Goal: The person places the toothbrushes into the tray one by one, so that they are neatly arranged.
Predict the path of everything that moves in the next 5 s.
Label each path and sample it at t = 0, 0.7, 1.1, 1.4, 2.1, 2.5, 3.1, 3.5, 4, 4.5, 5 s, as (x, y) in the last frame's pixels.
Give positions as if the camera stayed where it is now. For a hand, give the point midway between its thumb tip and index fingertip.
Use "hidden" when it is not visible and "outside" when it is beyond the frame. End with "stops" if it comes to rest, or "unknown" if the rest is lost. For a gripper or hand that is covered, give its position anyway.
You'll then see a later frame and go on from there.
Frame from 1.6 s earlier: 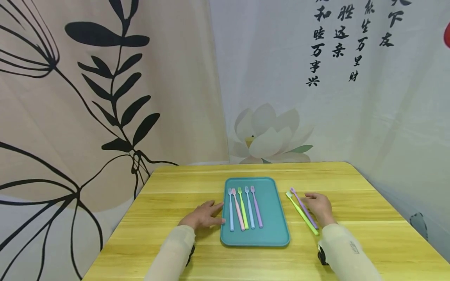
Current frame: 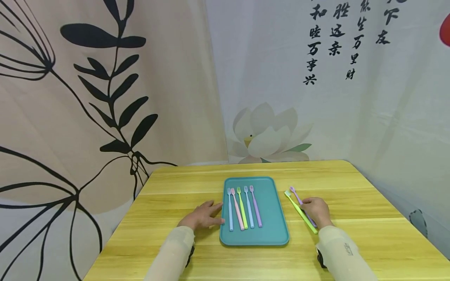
purple toothbrush: (304, 208) (305, 206) (305, 202) (305, 197) (297, 191) (291, 189) (283, 191) (279, 192) (273, 195) (268, 198) (265, 201)
right hand: (298, 204) (299, 203) (299, 199) (298, 194) (290, 188) (284, 187) (277, 187) (274, 189) (268, 191) (263, 194) (260, 197)

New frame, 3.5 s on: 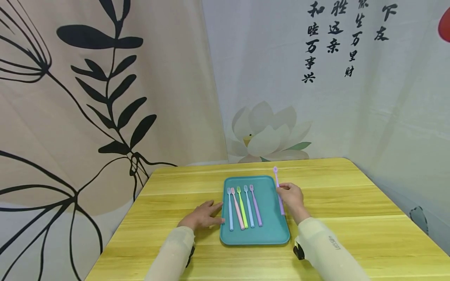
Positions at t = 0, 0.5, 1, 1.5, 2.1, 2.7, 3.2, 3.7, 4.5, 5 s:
purple toothbrush: (279, 191) (273, 194) (268, 197) (265, 200) (263, 202) stops
right hand: (274, 188) (268, 190) (263, 193) (260, 196) (258, 198) (257, 203) (258, 201) (261, 193) (274, 187) (284, 188)

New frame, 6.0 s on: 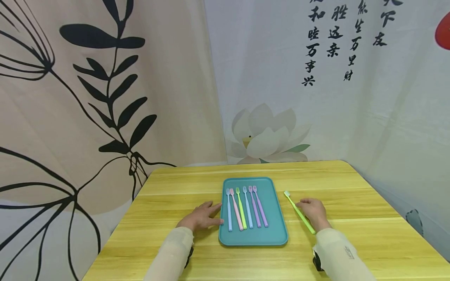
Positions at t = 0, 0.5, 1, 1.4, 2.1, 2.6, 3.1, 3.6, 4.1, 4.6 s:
lime green toothbrush: (300, 212) (300, 213) (300, 213) (300, 213) (298, 211) (297, 208) (294, 206) (286, 201) (279, 200) (273, 199)
right hand: (295, 203) (294, 206) (293, 208) (292, 208) (291, 205) (292, 203) (287, 200) (279, 197) (273, 196) (268, 195)

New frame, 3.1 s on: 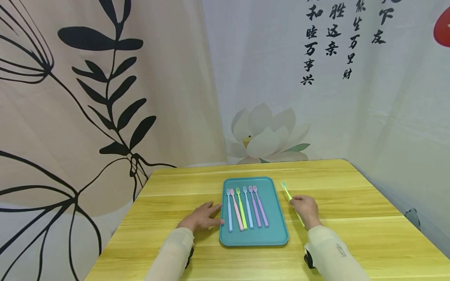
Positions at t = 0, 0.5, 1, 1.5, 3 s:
lime green toothbrush: (294, 205) (287, 201) (280, 200) (274, 199) hidden
right hand: (288, 200) (280, 196) (274, 195) (268, 195) unknown

